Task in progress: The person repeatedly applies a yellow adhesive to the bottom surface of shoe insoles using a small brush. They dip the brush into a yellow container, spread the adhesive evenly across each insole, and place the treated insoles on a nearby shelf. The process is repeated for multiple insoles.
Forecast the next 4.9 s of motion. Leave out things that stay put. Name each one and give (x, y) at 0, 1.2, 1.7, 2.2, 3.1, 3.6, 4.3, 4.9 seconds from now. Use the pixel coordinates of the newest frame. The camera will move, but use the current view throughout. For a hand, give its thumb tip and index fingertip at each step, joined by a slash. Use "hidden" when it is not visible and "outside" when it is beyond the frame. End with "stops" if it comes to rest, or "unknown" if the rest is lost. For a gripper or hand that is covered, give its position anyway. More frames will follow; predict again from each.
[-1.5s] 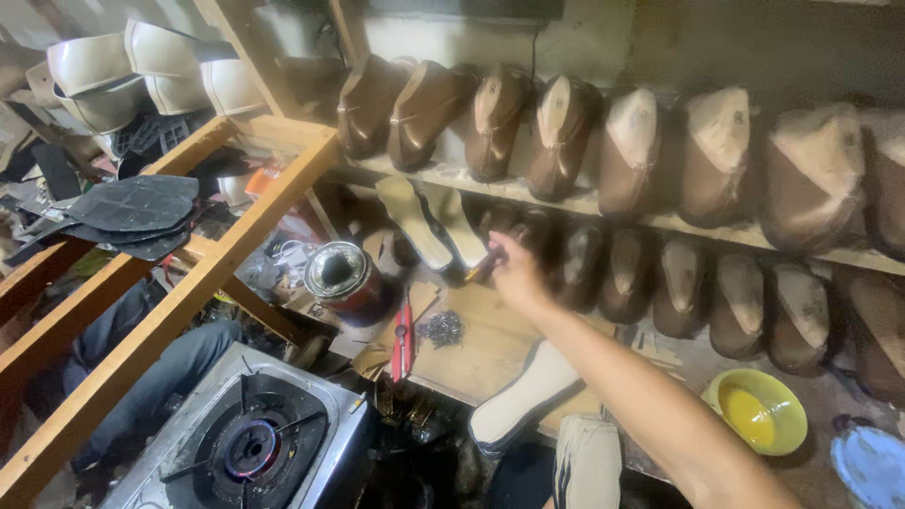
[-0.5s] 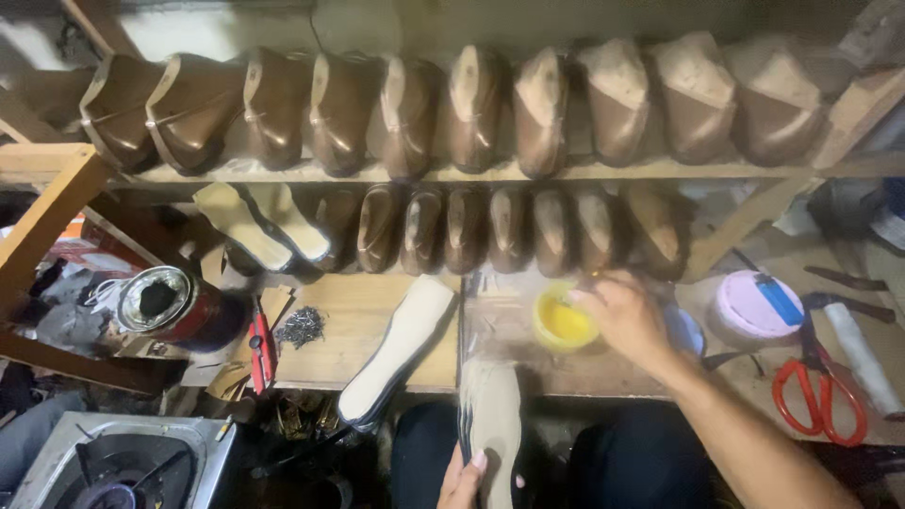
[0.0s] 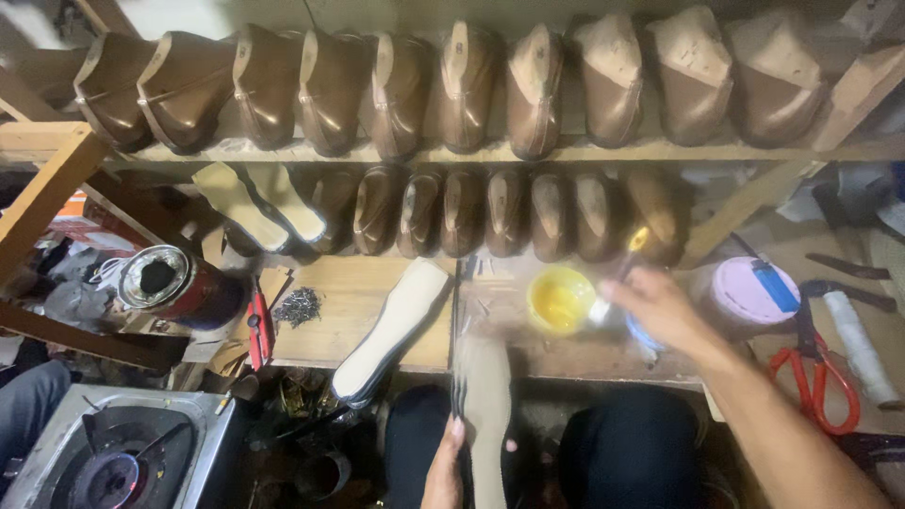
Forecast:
small glue brush with yellow tip: (621, 271) (517, 418) (530, 482) (578, 280) (577, 314) (551, 383) (592, 320) (615, 306)
beige insole: (486, 420) (497, 401) (454, 376) (478, 411) (506, 419) (501, 416) (505, 429) (487, 412)
stack of beige insoles: (464, 410) (476, 399) (431, 375) (455, 407) (483, 414) (478, 413) (481, 424) (463, 410)
left hand: (457, 421)/(481, 401) (470, 383)/(490, 374) (426, 355)/(463, 345) (454, 395)/(476, 375) (483, 414)/(503, 391) (479, 402)/(504, 391) (483, 417)/(504, 393) (461, 396)/(478, 373)
right hand: (606, 291)/(619, 305) (509, 441)/(509, 427) outside/(526, 493) (570, 286)/(574, 285) (554, 337)/(555, 326) (538, 413)/(533, 404) (570, 337)/(565, 325) (581, 331)/(605, 333)

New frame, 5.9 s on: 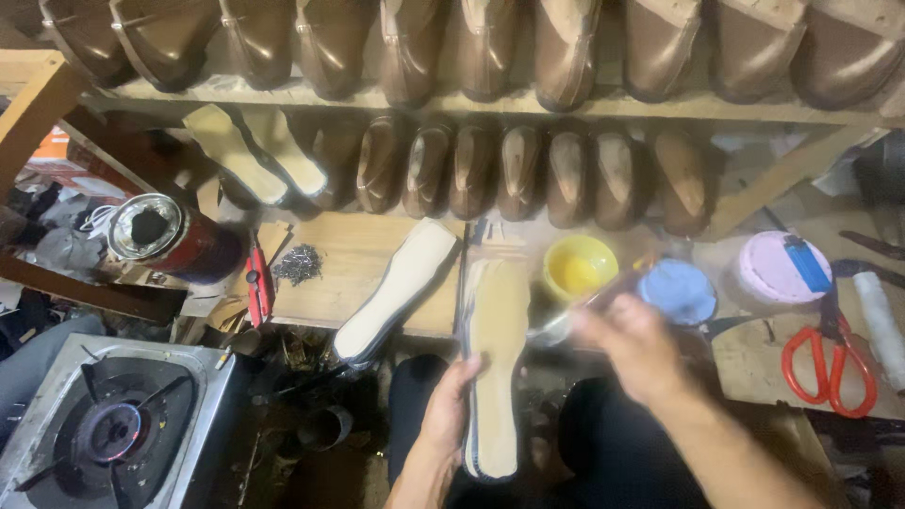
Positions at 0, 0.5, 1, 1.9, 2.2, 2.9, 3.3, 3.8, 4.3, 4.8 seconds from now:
small glue brush with yellow tip: (594, 301) (543, 412) (537, 435) (566, 378) (574, 365) (458, 229) (382, 163) (369, 187) (549, 220) (606, 248)
beige insole: (498, 368) (480, 344) (485, 343) (486, 358) (455, 331) (390, 201) (350, 150) (345, 160) stops
beige insole: hidden hidden hidden hidden hidden (402, 356) (411, 358) (419, 348) (442, 352) (481, 368)
stack of beige insoles: (474, 365) (457, 344) (462, 342) (460, 354) (423, 334) (361, 351) (376, 357) (395, 356) (417, 352) (459, 359)
left hand: (478, 358)/(511, 356) (456, 330)/(485, 331) (463, 332)/(488, 329) (465, 351)/(486, 330) (436, 337)/(436, 304) (392, 349)/(405, 329) (416, 369)/(414, 334) (424, 364)/(435, 335) (426, 370)/(447, 340) (453, 376)/(486, 362)
right hand: (582, 316)/(579, 307) (530, 430)/(530, 419) (520, 453)/(515, 431) (546, 397)/(543, 386) (553, 370)/(553, 337) (454, 256)/(457, 204) (384, 178)/(385, 125) (391, 195)/(376, 145) (524, 231)/(522, 215) (592, 258)/(598, 259)

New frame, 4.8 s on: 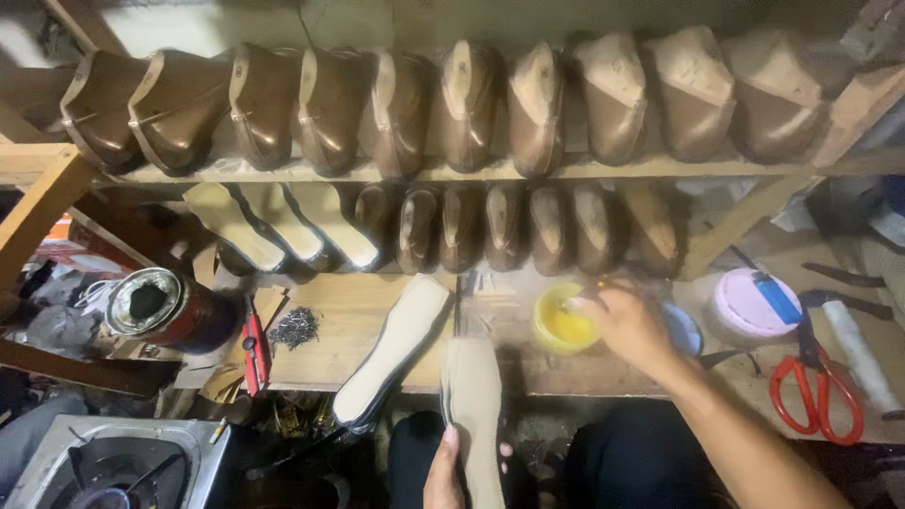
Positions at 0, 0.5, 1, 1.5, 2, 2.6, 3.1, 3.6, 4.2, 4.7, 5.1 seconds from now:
small glue brush with yellow tip: (587, 294) (636, 298) (573, 334) (548, 381) (540, 477) (605, 303) (615, 318) (608, 328) (592, 386) (560, 385) (576, 409)
beige insole: (477, 421) (487, 428) (522, 426) (519, 421) (488, 396) (490, 411) (498, 412) (524, 416) (520, 413) (519, 400) (504, 371)
stack of beige insoles: (454, 413) (466, 420) (496, 411) (497, 414) (464, 387) (465, 394) (472, 398) (498, 402) (493, 398) (494, 387) (478, 361)
left hand: (449, 431)/(481, 415) (460, 427)/(492, 414) (497, 428)/(520, 403) (477, 395)/(539, 413) (456, 385)/(497, 377) (458, 398)/(496, 390) (473, 410)/(501, 396) (493, 422)/(518, 401) (492, 409)/(512, 387) (492, 385)/(511, 371) (475, 357)/(501, 350)
right hand: (574, 305)/(580, 304) (621, 316)/(645, 328) (552, 354)/(561, 342) (537, 404)/(535, 399) (526, 493)/(529, 474) (592, 313)/(607, 322) (605, 329)/(603, 324) (599, 342)/(596, 336) (575, 402)/(572, 396) (552, 402)/(549, 399) (550, 426)/(547, 411)

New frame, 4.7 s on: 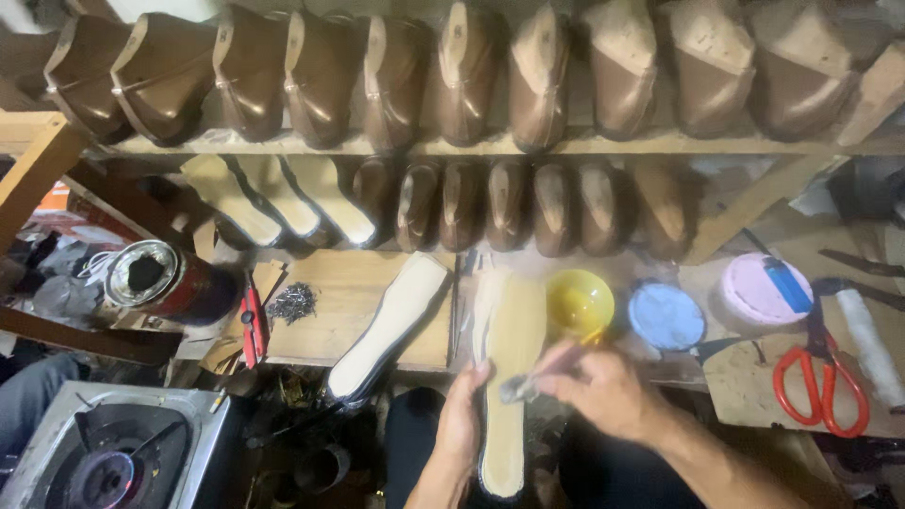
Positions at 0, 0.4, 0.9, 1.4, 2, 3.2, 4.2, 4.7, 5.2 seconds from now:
small glue brush with yellow tip: (552, 368) (565, 393) (542, 421) (565, 404) (521, 366) (425, 211) (496, 324) (621, 365) (630, 305)
beige insole: (509, 382) (494, 352) (498, 319) (496, 320) (451, 320) (374, 193) (383, 204) stops
stack of beige insoles: (485, 368) (470, 341) (470, 300) (467, 298) (404, 307) (438, 398) (445, 408) (466, 413) (489, 404)
left hand: (483, 365)/(504, 352) (466, 337)/(494, 330) (472, 300)/(492, 283) (471, 307)/(495, 291) (426, 319)/(420, 291) (437, 390)/(463, 384) (448, 423)/(461, 402) (462, 432)/(463, 382) (476, 420)/(467, 370)
right hand: (543, 385)/(539, 381) (537, 410)/(535, 395) (533, 426)/(530, 411) (542, 415)/(545, 401) (508, 389)/(513, 336) (424, 221)/(422, 176) (475, 324)/(474, 296) (608, 375)/(596, 355) (616, 320)/(622, 309)

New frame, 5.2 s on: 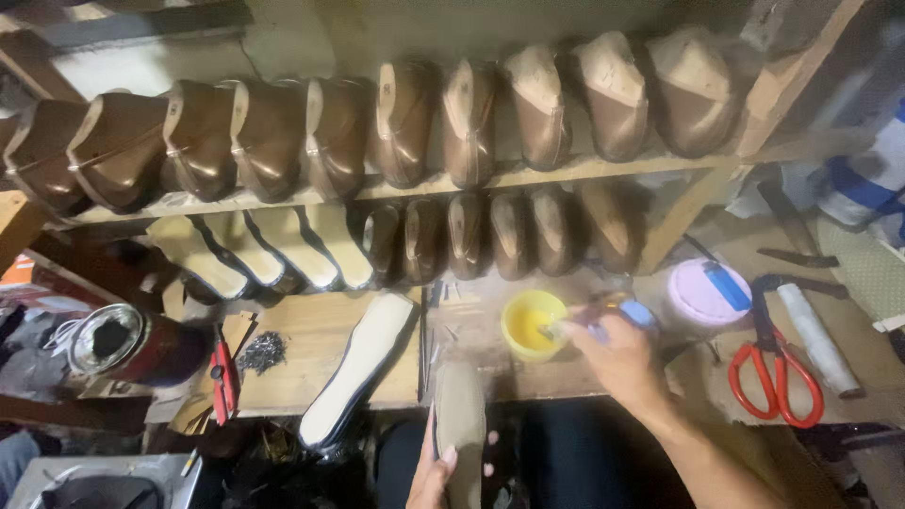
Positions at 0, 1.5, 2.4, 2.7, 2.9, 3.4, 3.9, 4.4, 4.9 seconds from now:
small glue brush with yellow tip: (583, 317) (601, 323) (527, 311) (558, 326) (567, 309) (549, 318) (512, 341) (493, 427) (527, 311)
stack of beige insoles: (461, 431) (478, 407) (468, 399) (459, 414) (469, 412) (472, 409) (484, 415) (469, 412) (462, 419)
left hand: (448, 449)/(438, 399) (455, 401)/(470, 361) (443, 391)/(464, 363) (429, 402)/(458, 380) (437, 392)/(469, 371) (439, 397)/(452, 360) (448, 396)/(468, 366) (430, 377)/(471, 361) (431, 395)/(459, 360)
right hand: (571, 332)/(577, 321) (593, 321)/(593, 310) (518, 313)/(532, 315) (550, 335)/(571, 343) (557, 324)/(565, 324) (540, 335)/(539, 322) (497, 363)/(499, 350) (491, 448)/(489, 434) (514, 317)/(529, 308)

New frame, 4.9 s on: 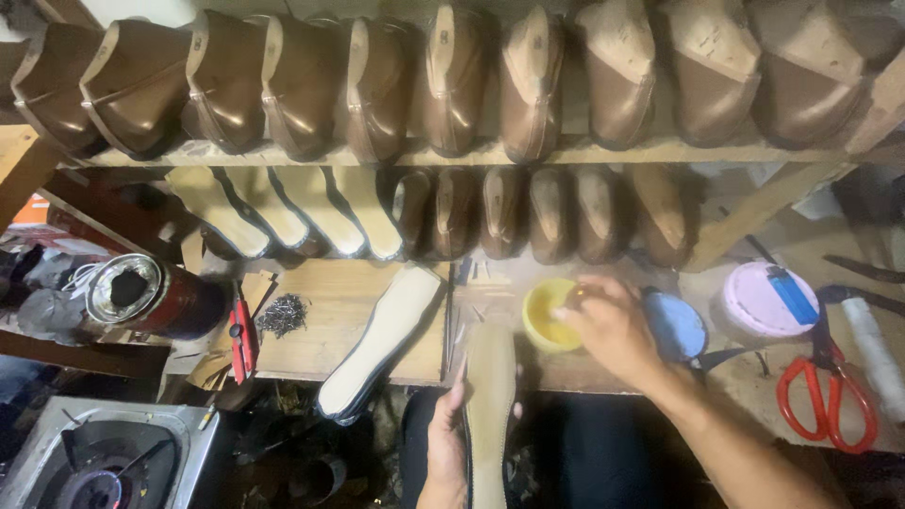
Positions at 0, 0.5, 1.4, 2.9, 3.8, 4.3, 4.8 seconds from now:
small glue brush with yellow tip: (568, 304) (611, 327) (540, 416) (621, 296) (534, 424) (562, 418) (540, 466)
stack of beige insoles: (488, 410) (502, 414) (504, 413) (475, 420) (493, 374) (486, 381) (477, 373)
left hand: (458, 383)/(488, 347) (469, 386)/(492, 347) (472, 380)/(497, 344) (435, 421)/(458, 371) (463, 366)/(471, 319) (453, 370)/(470, 321) (443, 376)/(458, 321)
right hand: (554, 309)/(571, 301) (603, 333)/(595, 331) (533, 438)/(536, 425) (604, 313)/(610, 305) (511, 451)/(512, 429) (537, 445)/(533, 428) (522, 499)/(518, 476)

